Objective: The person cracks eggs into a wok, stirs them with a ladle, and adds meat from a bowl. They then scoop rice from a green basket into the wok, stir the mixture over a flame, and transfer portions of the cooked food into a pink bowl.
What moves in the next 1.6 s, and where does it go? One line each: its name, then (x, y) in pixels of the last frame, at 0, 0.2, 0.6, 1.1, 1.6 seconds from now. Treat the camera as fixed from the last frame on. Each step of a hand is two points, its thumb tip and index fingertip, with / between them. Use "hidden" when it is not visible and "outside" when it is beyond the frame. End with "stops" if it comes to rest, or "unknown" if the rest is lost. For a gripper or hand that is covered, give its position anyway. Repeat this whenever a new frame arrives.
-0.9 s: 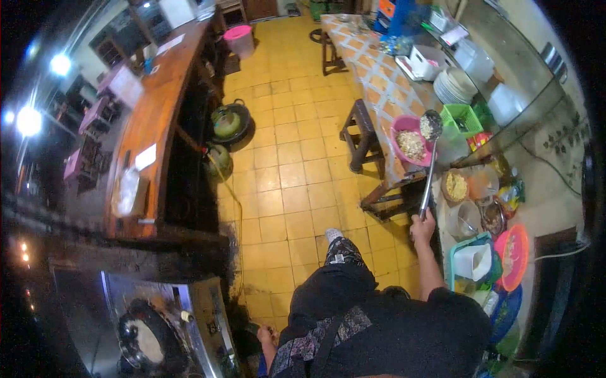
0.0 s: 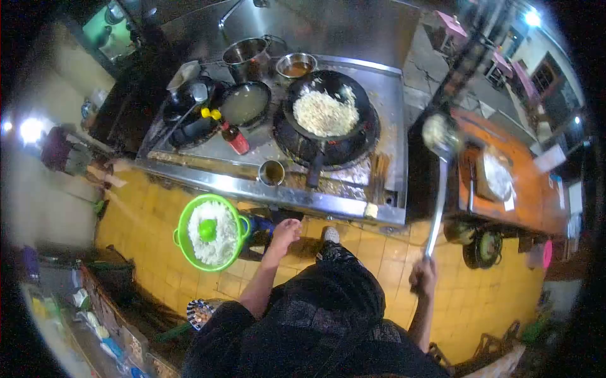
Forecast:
long-handled metal ladle: (441, 187) (370, 123) (361, 109) (341, 129) (344, 121)
left hand: (297, 223)/(298, 223) (293, 205)/(294, 205) (300, 187)/(299, 187) (293, 189)/(294, 191) (304, 183)/(304, 185)
right hand: (421, 262)/(423, 254) (389, 174)/(390, 165) (396, 146)/(392, 134) (354, 174)/(350, 173) (383, 157)/(383, 148)

